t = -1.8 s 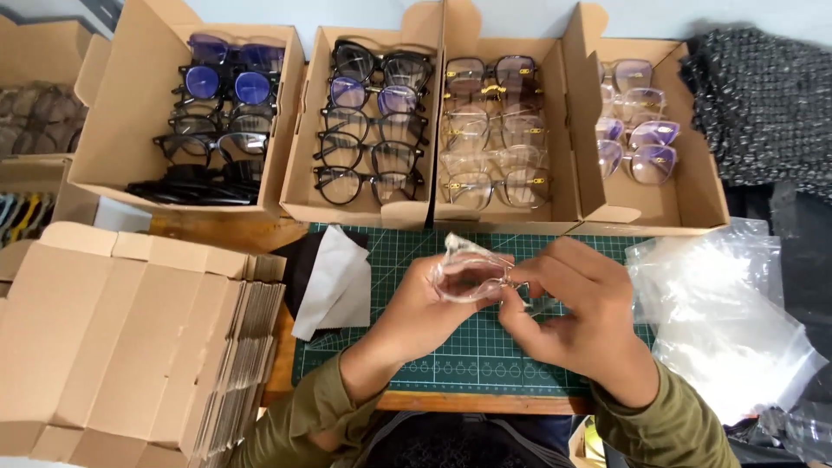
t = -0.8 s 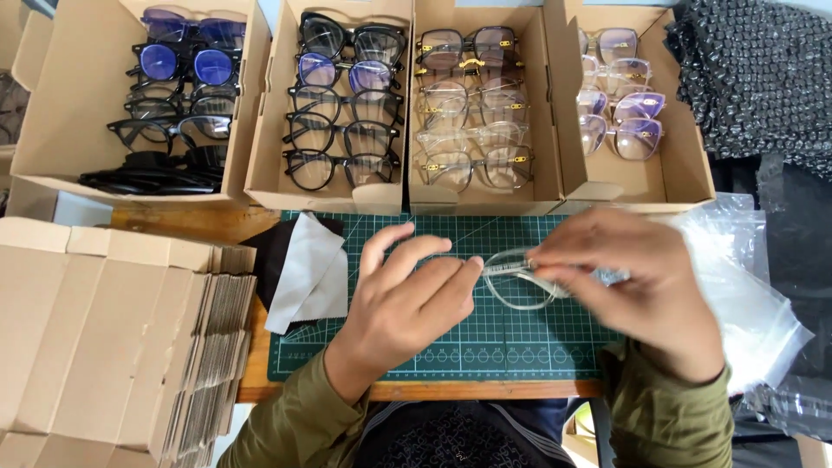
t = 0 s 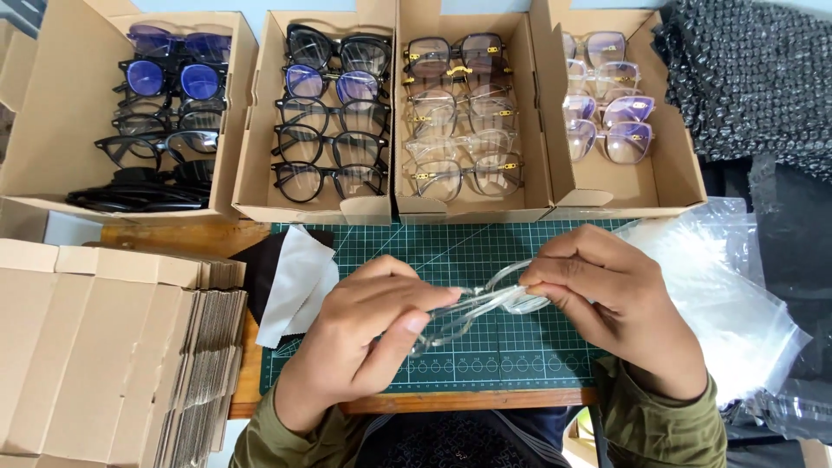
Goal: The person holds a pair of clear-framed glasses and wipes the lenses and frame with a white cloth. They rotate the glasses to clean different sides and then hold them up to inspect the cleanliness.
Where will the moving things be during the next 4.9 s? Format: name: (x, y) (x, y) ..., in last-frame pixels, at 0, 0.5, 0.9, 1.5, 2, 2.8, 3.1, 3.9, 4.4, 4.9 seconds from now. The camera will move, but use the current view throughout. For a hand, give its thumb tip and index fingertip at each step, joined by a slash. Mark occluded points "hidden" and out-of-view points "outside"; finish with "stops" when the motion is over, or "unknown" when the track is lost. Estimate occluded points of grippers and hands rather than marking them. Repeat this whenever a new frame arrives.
clear-framed glasses: (476, 294) (485, 296) (474, 275) (468, 282) (482, 260) (489, 246) (488, 302) (480, 286) (486, 307) (474, 232)
left hand: (424, 315)/(456, 291) (461, 311)/(469, 285) (450, 293)/(460, 275) (440, 297)/(450, 289) (434, 298)/(456, 304) (387, 274)/(392, 294) (390, 281)/(358, 236) (370, 251)/(375, 206) (388, 267)/(340, 181) (388, 267)/(396, 253)
right hand: (536, 289)/(519, 271) (543, 284)/(533, 270) (518, 289)/(519, 270) (587, 279)/(589, 276) (596, 274)/(597, 275) (619, 258)/(618, 259) (592, 249)/(603, 235) (559, 236)/(544, 229) (577, 234)/(597, 190) (592, 237)/(598, 236)

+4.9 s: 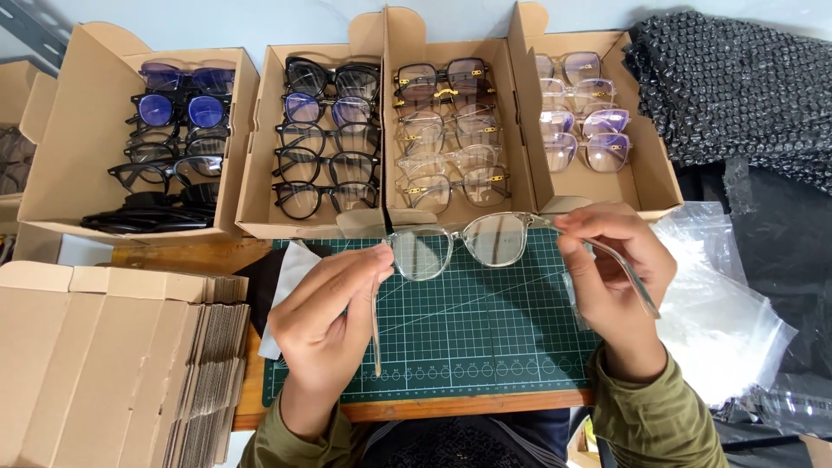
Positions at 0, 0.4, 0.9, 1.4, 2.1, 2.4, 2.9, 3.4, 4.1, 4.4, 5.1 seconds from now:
clear-framed glasses: (456, 235) (451, 234) (456, 233) (452, 271) (457, 285) (470, 267) (321, 246) (229, 292) (351, 282) (404, 263) (449, 263)
white cleaning cloth: (289, 279) (289, 279) (289, 279) (289, 279) (289, 279) (289, 279) (289, 279) (216, 311) (440, 339) (483, 281) (485, 231)
left hand: (378, 271)/(383, 256) (374, 270)/(364, 255) (378, 273)/(363, 257) (363, 265)/(362, 244) (369, 274)/(380, 253) (389, 289)/(401, 271) (271, 331)/(256, 317) (184, 389)/(158, 388) (300, 366)/(292, 354) (356, 342)/(346, 328) (375, 421)/(414, 339)
right hand: (566, 237)/(572, 235) (561, 239)/(568, 237) (569, 234)/(583, 230) (549, 348)/(553, 349) (576, 281)/(587, 276) (592, 247)/(604, 243) (411, 315)/(411, 313) (291, 311)/(267, 315) (508, 274)/(517, 284) (540, 262)/(521, 245) (505, 270)/(542, 250)

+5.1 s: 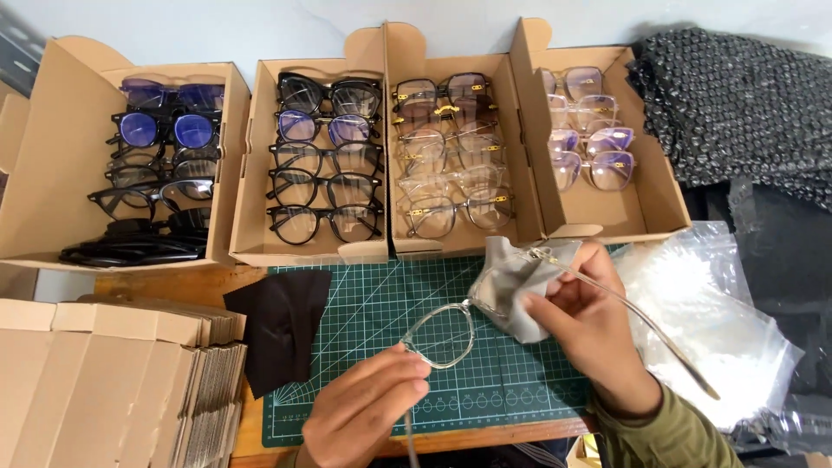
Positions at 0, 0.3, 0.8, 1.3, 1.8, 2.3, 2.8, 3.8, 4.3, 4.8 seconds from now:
clear-framed glasses: (468, 303) (486, 316) (495, 320) stops
white cleaning cloth: (520, 286) (526, 311) (538, 307) (545, 296) (538, 302) (539, 308) (555, 298) (543, 318) (552, 304) (543, 309)
left hand: outside/(436, 390) outside/(447, 406) outside/(455, 414) outside/(452, 413) outside/(452, 415) outside/(448, 402) outside/(459, 415) outside/(458, 415) outside/(454, 406) outside/(449, 403)
right hand: (522, 302)/(560, 282) (545, 274)/(572, 263) (557, 285)/(614, 226) (553, 280)/(615, 208) (535, 295)/(596, 210) (525, 303)/(569, 205) (535, 299)/(588, 196) (517, 307)/(551, 219) (543, 291)/(578, 212) (534, 297)/(562, 217)

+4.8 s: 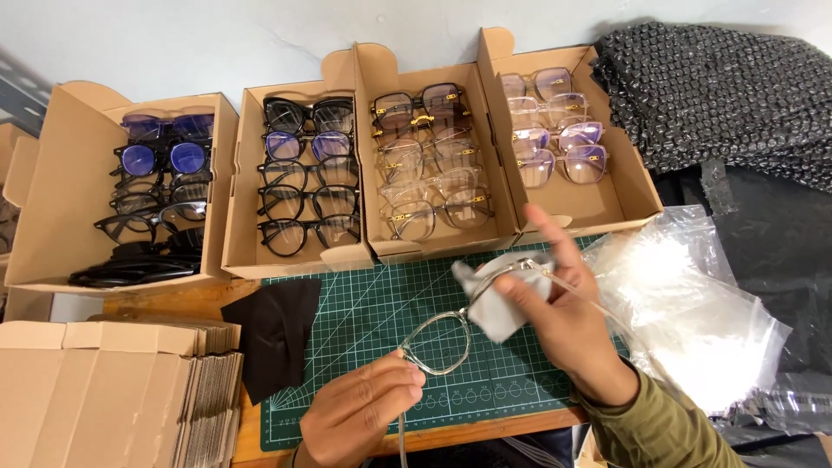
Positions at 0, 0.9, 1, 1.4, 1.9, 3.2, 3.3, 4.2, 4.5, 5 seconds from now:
clear-framed glasses: (465, 312) (468, 308) (466, 312) (466, 315) (459, 318) (417, 292) (416, 292) (464, 274) (473, 274) (481, 283)
white cleaning cloth: (502, 294) (515, 284) (497, 300) (497, 305) (505, 302) (540, 271) (543, 295) (443, 312) (468, 296) (479, 300)
left hand: (406, 460)/(422, 390) (410, 358)/(416, 359) (410, 359)/(416, 357) (417, 365)/(418, 363) (398, 362)/(404, 363) (363, 355)/(358, 348) (363, 359)/(357, 350) (441, 358)/(440, 351) (455, 361)/(455, 356) (460, 366)/(461, 367)
right hand: (502, 286)/(525, 209) (507, 283)/(547, 205) (484, 300)/(510, 216) (486, 300)/(502, 220) (487, 312)/(519, 208) (559, 301)/(536, 228) (568, 302)/(552, 242) (433, 317)/(456, 235) (467, 291)/(514, 214) (466, 297)/(513, 244)

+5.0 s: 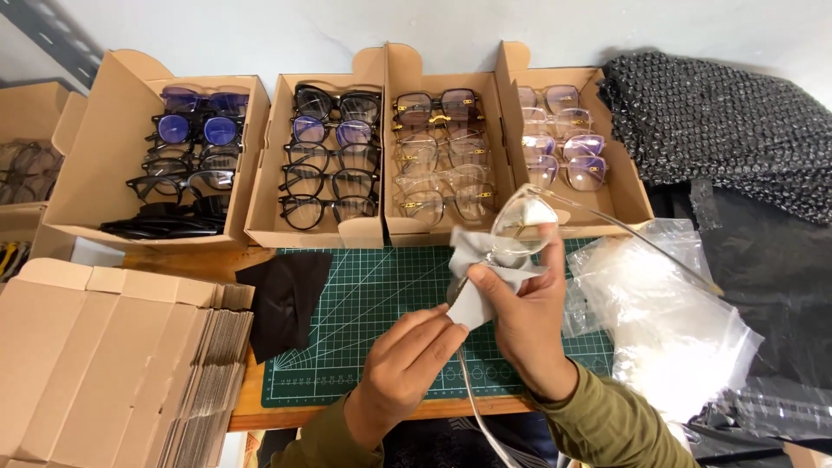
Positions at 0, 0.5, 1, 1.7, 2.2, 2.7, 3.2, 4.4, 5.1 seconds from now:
clear-framed glasses: (489, 257) (465, 247) (466, 251) (473, 252) (464, 252) (472, 253) (474, 253) (468, 255) (463, 255)
white cleaning cloth: (485, 274) (457, 285) (459, 290) (462, 286) (450, 288) (456, 285) (470, 277) (457, 301) (456, 288)
left hand: (463, 330)/(465, 329) (438, 323)/(441, 313) (445, 327)/(446, 323) (453, 333)/(453, 320) (445, 327)/(442, 320) (447, 332)/(448, 323) (450, 331)/(451, 326) (444, 327)/(442, 325) (454, 340)/(456, 328)
right hand: (474, 270)/(519, 227) (467, 297)/(460, 221) (441, 294)/(473, 216) (452, 286)/(495, 213) (444, 302)/(467, 216) (446, 294)/(480, 219) (466, 273)/(505, 207) (455, 310)/(461, 219) (446, 301)/(471, 216)

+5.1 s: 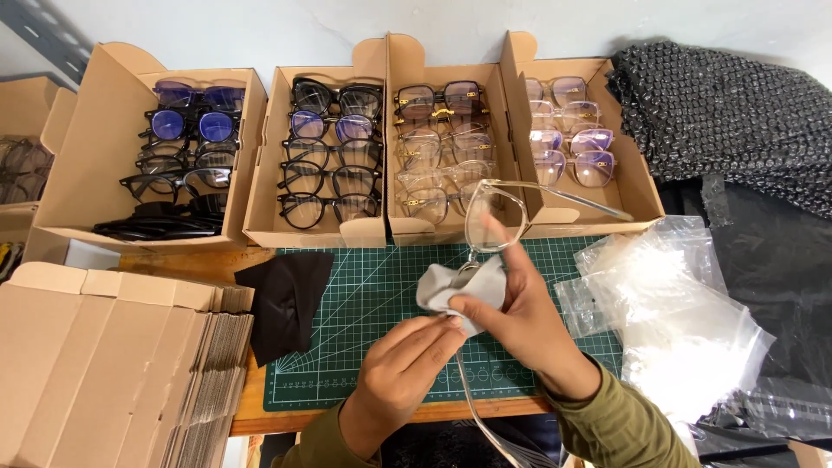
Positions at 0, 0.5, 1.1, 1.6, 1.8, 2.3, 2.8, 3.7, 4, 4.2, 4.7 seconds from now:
clear-framed glasses: (472, 256) (469, 254) (454, 375) (477, 349) (462, 357) (456, 337) (541, 270) (494, 307) (481, 302) (479, 298) (493, 297)
white cleaning cloth: (464, 290) (491, 297) (581, 320) (509, 311) (497, 313) (478, 333) (573, 226) (515, 256) (505, 261) (498, 259) (511, 261)
left hand: (463, 344)/(465, 332) (455, 338)/(453, 331) (401, 385)/(408, 346) (424, 285)/(446, 254) (420, 298)/(444, 269) (441, 296)/(460, 261) (491, 379)/(468, 310) (464, 377)/(455, 358) (454, 375)/(448, 360) (447, 378)/(443, 362) (458, 364)/(455, 354)
right hand: (454, 304)/(479, 215) (480, 306)/(487, 218) (665, 341)/(624, 323) (595, 357)/(513, 241) (529, 334)/(512, 230) (475, 326)/(488, 253) (592, 216)/(601, 182) (546, 223)/(548, 232) (519, 231)/(512, 237) (516, 236)/(505, 260) (512, 258)/(510, 240)

